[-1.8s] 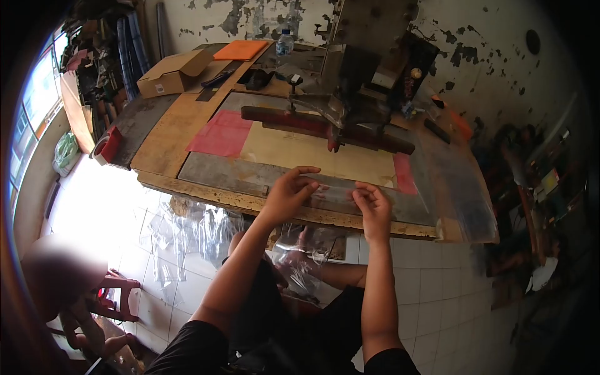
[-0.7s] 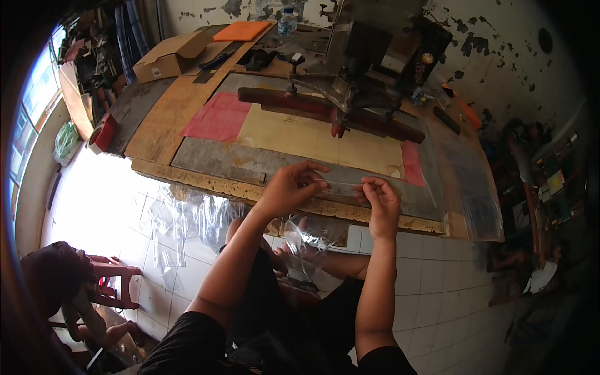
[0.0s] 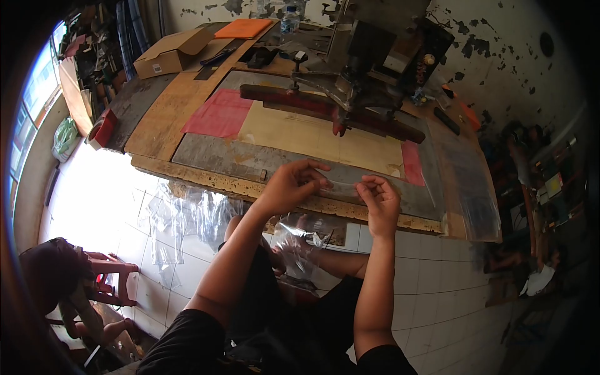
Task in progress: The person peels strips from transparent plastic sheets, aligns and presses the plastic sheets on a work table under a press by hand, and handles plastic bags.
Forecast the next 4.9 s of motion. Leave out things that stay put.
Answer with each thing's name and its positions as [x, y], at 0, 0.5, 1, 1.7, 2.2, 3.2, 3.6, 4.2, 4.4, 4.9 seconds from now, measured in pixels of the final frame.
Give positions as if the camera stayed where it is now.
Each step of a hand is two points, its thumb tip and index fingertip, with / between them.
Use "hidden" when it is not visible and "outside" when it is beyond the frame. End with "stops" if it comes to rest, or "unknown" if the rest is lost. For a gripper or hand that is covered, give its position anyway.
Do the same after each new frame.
clear plastic bag: [302, 249] [302, 249] [302, 249] [302, 249] [308, 260] [320, 268] [332, 275] [314, 288] [324, 289] [325, 279]
left hand: [323, 183]/[326, 170] [318, 179]/[327, 169] [330, 193]/[334, 180] [327, 191]/[330, 181] [324, 184]/[330, 173] [250, 243]/[247, 229] [306, 276]/[288, 292] [280, 263]/[293, 280] [296, 290]/[300, 293] [330, 287]/[332, 288]
right hand: [360, 186]/[363, 178] [361, 186]/[363, 182] [362, 185]/[360, 181] [357, 188]/[356, 181] [312, 254]/[347, 241] [357, 281]/[358, 260] [371, 280]/[367, 262] [380, 286]/[378, 275] [384, 286]/[382, 272] [320, 309]/[338, 270]

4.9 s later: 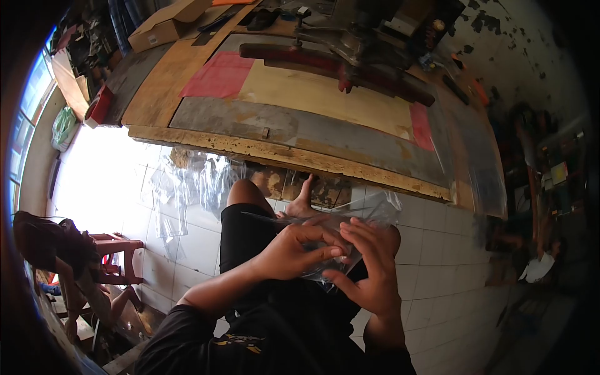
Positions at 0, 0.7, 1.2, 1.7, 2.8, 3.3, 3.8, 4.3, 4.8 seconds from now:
clear plastic bag: [333, 240] [336, 250] [348, 254] [351, 246] [344, 230] [344, 228] [342, 221] [337, 215] [334, 167]
left hand: [336, 251]/[339, 252] [348, 247]/[354, 236] [346, 249]/[346, 213] [297, 234]/[292, 216] [300, 185]/[303, 166] [297, 182]/[300, 166] [265, 149]/[268, 140] [261, 138]/[261, 122] [284, 93]/[280, 86]
right hand: [326, 276]/[345, 232] [360, 244]/[368, 232] [369, 234]/[373, 228] [404, 227]/[405, 222] [436, 198]/[431, 197] [434, 195]/[429, 193] [428, 178]/[424, 175] [424, 170]/[420, 166] [393, 115]/[393, 114]

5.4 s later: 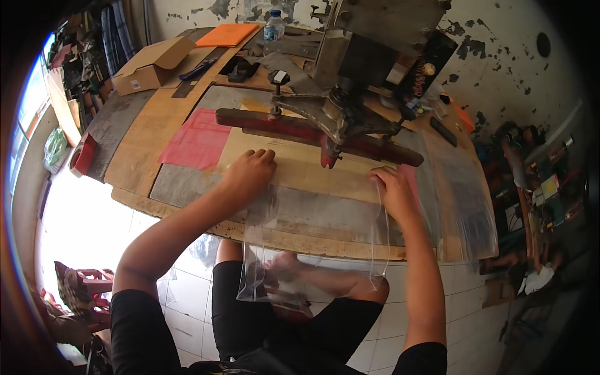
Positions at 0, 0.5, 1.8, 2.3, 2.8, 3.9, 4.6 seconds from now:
clear plastic bag: [319, 232] [316, 236] [312, 233] [315, 222] [312, 222] [318, 220] [318, 225]
left hand: [267, 176]/[268, 168] [275, 198]/[276, 168] [265, 188]/[271, 168] [267, 180]/[276, 160] [269, 176]/[275, 157] stops
right hand: [377, 180]/[374, 174] [366, 198]/[372, 187] [368, 195]/[374, 191] [369, 189]/[376, 185] [369, 184]/[374, 180] stops

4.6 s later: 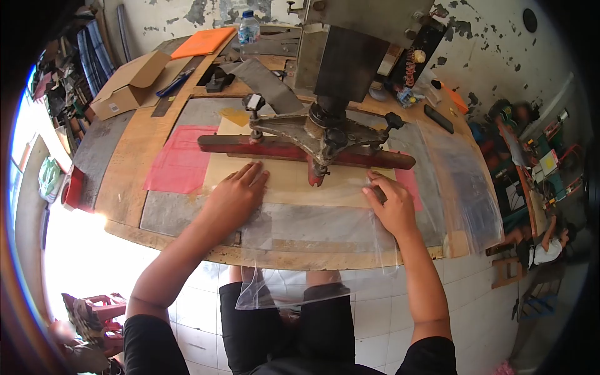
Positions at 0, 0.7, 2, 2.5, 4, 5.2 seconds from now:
left hand: [259, 192]/[263, 174] [244, 215]/[245, 197] [228, 268]/[218, 251] stops
right hand: [367, 190]/[374, 184] [390, 226]/[392, 213] [398, 268]/[402, 250] stops

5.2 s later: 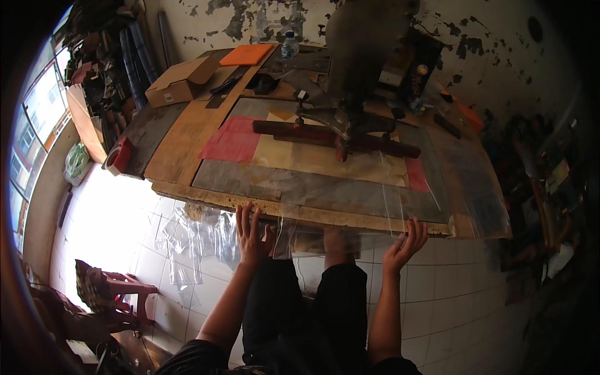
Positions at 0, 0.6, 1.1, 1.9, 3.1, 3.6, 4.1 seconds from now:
left hand: [265, 226]/[257, 208] [265, 227]/[258, 208] [256, 223]/[256, 210] [302, 168]/[294, 148] [300, 164]/[301, 170] stops
right hand: [404, 235]/[409, 221] [405, 234]/[410, 221] [423, 217]/[416, 214] [397, 186]/[397, 182] [409, 181]/[408, 178] [405, 185]/[409, 178] [402, 188]/[408, 179]

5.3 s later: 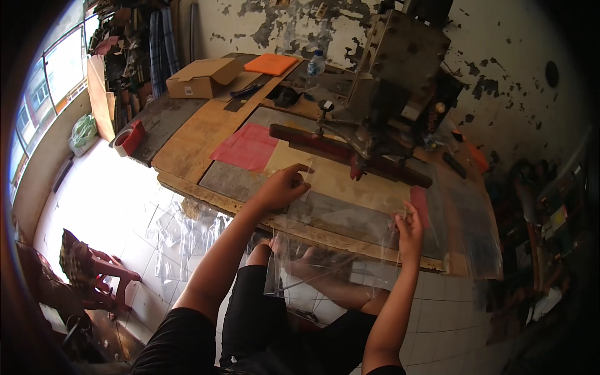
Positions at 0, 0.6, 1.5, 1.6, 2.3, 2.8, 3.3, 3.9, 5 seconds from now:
clear plastic bag: [339, 234] [340, 235] [340, 239] [340, 238] [336, 242] [338, 247] [335, 245] [335, 248] [334, 251]
left hand: [308, 187]/[309, 172] [309, 187]/[309, 175] [308, 183]/[308, 165] [307, 184]/[308, 163] [310, 184]/[316, 172] [309, 190]/[312, 185] [308, 183]/[311, 178] [307, 187]/[310, 183] [309, 190]/[309, 188]
right hand: [398, 215]/[404, 201] [398, 216]/[404, 202] [399, 215]/[405, 201] [399, 214]/[405, 200] [398, 211]/[401, 202] [397, 212]/[400, 204] [398, 210]/[399, 206] [397, 212]/[400, 208] [395, 216]/[394, 222]

